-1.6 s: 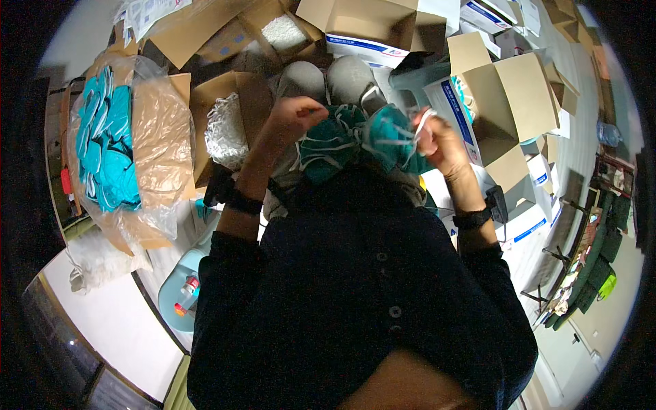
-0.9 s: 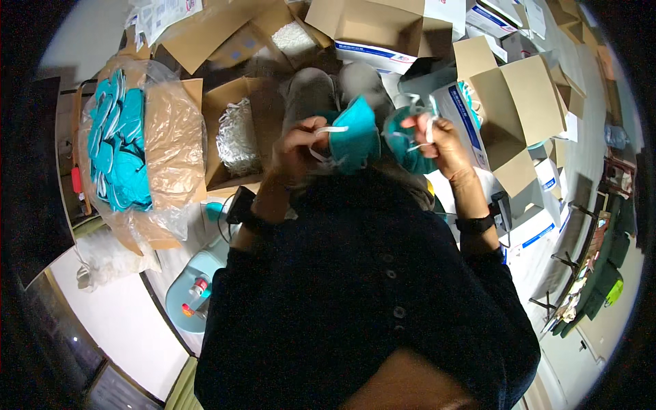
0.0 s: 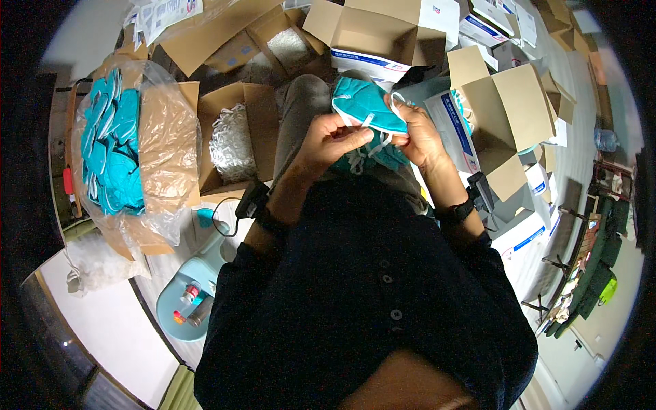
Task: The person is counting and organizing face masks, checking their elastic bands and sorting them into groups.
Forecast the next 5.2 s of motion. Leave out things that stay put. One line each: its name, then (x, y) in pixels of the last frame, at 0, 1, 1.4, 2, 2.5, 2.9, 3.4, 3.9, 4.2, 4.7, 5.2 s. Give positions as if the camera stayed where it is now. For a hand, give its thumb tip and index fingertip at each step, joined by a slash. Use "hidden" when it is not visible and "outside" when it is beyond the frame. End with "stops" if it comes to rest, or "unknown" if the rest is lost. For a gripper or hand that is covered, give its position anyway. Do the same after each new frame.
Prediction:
bunch of teal masks with white straps: (390, 152) (356, 92) (351, 85) (407, 71) (372, 89) (385, 94) (410, 113) (405, 116) (415, 124) (398, 115) (417, 118)
teal folded mask: (367, 106) (330, 104) (342, 90) (381, 104) (369, 109) hidden hidden hidden hidden hidden hidden
teal folded mask: hidden hidden hidden (342, 145) (342, 145) (342, 145) (342, 145) (346, 153) (342, 113) (355, 132) (383, 122)
left hand: (364, 128)/(368, 131) (343, 130)/(347, 135) (364, 119)/(367, 128) (347, 153)/(347, 170) (352, 149)/(357, 147) (297, 80)/(310, 85) (316, 87)/(317, 75) (344, 132)/(348, 123) (319, 117)/(319, 124) (338, 158)/(339, 152) (329, 137)/(319, 114)
right hand: (394, 97)/(387, 103) (346, 136)/(335, 124) (374, 102)/(367, 99) (431, 69)/(429, 66) (416, 81)/(413, 80) (427, 80)/(417, 80) (457, 100)/(450, 95) (451, 108)/(444, 103) (413, 126)/(406, 124) (376, 138)/(382, 139) (406, 120)/(410, 127)

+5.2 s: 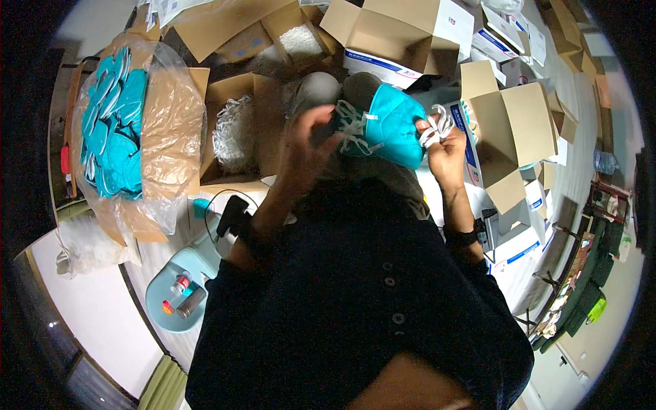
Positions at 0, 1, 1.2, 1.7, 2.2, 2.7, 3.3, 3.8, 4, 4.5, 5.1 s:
bunch of teal masks with white straps: (426, 124) (463, 135) (454, 147) (432, 101) (390, 98) (376, 94) (404, 90) (386, 97) (393, 98) (402, 108) (429, 136)
teal folded mask: (396, 125) (415, 103) (440, 102) (379, 118) (365, 106) (366, 104) (392, 119) (369, 116) (372, 113) (377, 112) hidden
teal folded mask: (354, 133) (354, 133) (354, 133) (354, 133) (354, 133) (354, 133) (354, 133) (354, 133) (354, 133) (354, 133) (367, 128)
left hand: (338, 136)/(331, 111) (383, 137)/(385, 132) (322, 105)/(330, 113) (345, 97)/(361, 123) (362, 139)/(357, 146) (370, 139)/(367, 150) (363, 180)/(358, 198) (376, 145)/(389, 154) (374, 152)/(386, 150) (371, 154)/(380, 149) (359, 126)/(344, 124)
right hand: (417, 125)/(420, 132) (439, 96)/(436, 100) (452, 99)/(449, 106) (426, 112)/(421, 101) (369, 144)/(352, 114) (397, 113)/(391, 109) (447, 87)/(446, 84) (425, 91)/(416, 90) (430, 92)/(421, 91) (440, 101)/(430, 100) (459, 123)/(446, 120)

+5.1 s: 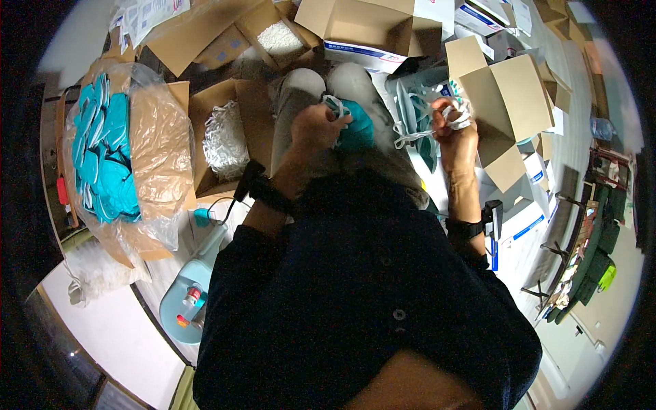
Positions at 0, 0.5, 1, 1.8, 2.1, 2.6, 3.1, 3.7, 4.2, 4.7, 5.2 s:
bunch of teal masks with white straps: (420, 123) (404, 115) (397, 101) (410, 144) (416, 138) (429, 119) (430, 81) (345, 83) (350, 81) (318, 85) (333, 78)
teal folded mask: (353, 125) (345, 125) (307, 127) (365, 100) (369, 94) (390, 84) (338, 89) (349, 65) (325, 77) (265, 95) (291, 79)
left hand: (347, 120)/(332, 119) (315, 116)/(318, 119) (279, 120)/(287, 117) (353, 96)/(351, 93) (368, 119)/(369, 110) (291, 110)/(302, 115) (323, 97)/(339, 112) (344, 122)/(343, 138) (374, 117)/(375, 134) (338, 120)/(343, 138) (323, 150)/(321, 164)
right hand: (450, 107)/(436, 105) (369, 117)/(374, 113) (341, 109)/(347, 113) (412, 73)/(414, 81) (411, 71)/(411, 81) (418, 78)/(420, 86) (417, 84)/(410, 82) (360, 113)/(356, 109) (390, 79)/(388, 79) (359, 51)/(359, 52) (359, 54)/(354, 52)

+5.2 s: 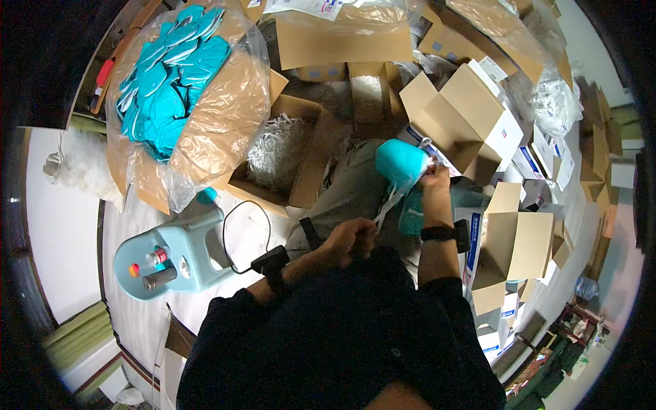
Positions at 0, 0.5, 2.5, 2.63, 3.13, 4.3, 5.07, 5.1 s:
bunch of teal masks with white straps: (404, 164) (434, 172) (434, 244) stops
teal folded mask: hidden hidden (416, 131) (421, 145) (412, 171) (417, 176) (399, 160) (398, 161)
left hand: (371, 220)/(365, 230) (377, 194)/(379, 197) (400, 132)/(403, 122) (416, 155)/(417, 141) (419, 191)/(418, 174) (398, 182)/(404, 184) (399, 176)/(395, 170) (399, 180)/(395, 175)
right hand: (428, 153)/(425, 148) (464, 173)/(461, 168) (424, 197)/(432, 194) (429, 182)/(433, 182) (455, 175)/(456, 180) (439, 186)/(436, 193) (412, 190)/(408, 192) (416, 186)/(412, 188)

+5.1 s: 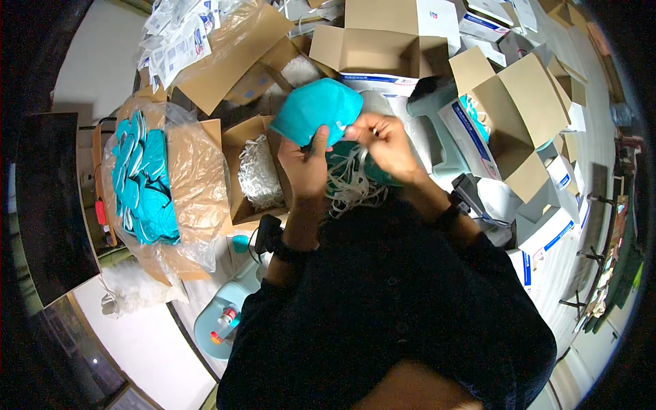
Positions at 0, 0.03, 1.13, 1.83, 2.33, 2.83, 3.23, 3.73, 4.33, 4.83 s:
teal folded mask: (318, 113) (318, 115) (309, 188) (349, 177) (338, 196) (331, 188) (333, 215) (329, 218) (338, 190) (324, 207)
teal folded mask: hidden hidden (383, 151) (332, 109) (327, 127) (327, 122) (336, 135) (331, 138) (308, 130) (313, 135)
left hand: (325, 127)/(320, 125) (328, 130)/(323, 128) (313, 140)/(312, 155) (347, 130)/(342, 120) (338, 142)/(333, 132) (325, 134)/(329, 136) (326, 149)/(324, 139) (324, 158)/(334, 153) (323, 144)/(312, 134) (325, 151)/(324, 146)
right hand: (353, 129)/(351, 133) (357, 122)/(355, 126) (403, 159)/(407, 154) (358, 127)/(366, 128) (401, 85)/(403, 89) (356, 138)/(351, 137) (376, 110)/(372, 109) (355, 120)/(360, 129) (339, 148)/(346, 146) (348, 127)/(347, 135)

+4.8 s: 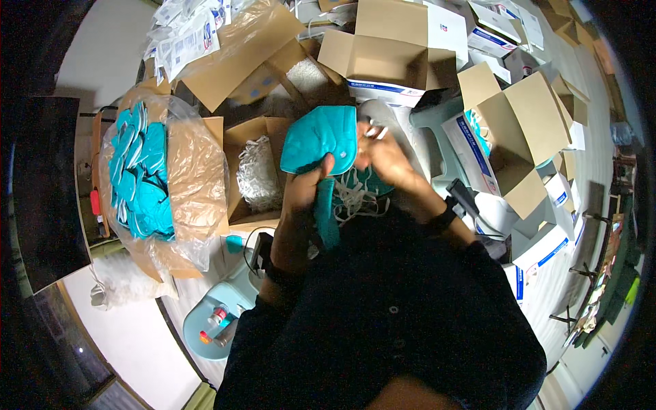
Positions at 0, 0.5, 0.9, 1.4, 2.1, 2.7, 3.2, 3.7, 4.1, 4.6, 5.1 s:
teal folded mask: (326, 213) (307, 181) (249, 182) (312, 195) (334, 204) (350, 201) (317, 209) (322, 216) (283, 199) (300, 202) (238, 179)
teal folded mask: (320, 140) (300, 161) (242, 172) (316, 182) hidden hidden hidden hidden hidden hidden hidden
teal folded mask: hidden (338, 145) (338, 145) (333, 142) (346, 146) (364, 147) (342, 156) (355, 182) (299, 165) (309, 147) (221, 138)
left hand: (331, 157)/(330, 151) (298, 155)/(301, 154) (227, 153)/(240, 156) (325, 149)/(322, 153) (344, 162)/(331, 150) (352, 159)/(346, 151) (319, 163)/(320, 160) (328, 169)/(327, 166) (278, 160)/(277, 156) (292, 152)/(296, 138) (219, 159)/(227, 159)
right hand: (355, 134)/(354, 142) (336, 182)/(339, 184) (380, 185)/(384, 193) (364, 165)/(367, 155) (356, 158)/(358, 159) (366, 164)/(362, 164) (411, 130)/(410, 134) (362, 170)/(363, 172) (378, 135)/(375, 146) (326, 179)/(321, 175) (380, 180)/(380, 195)

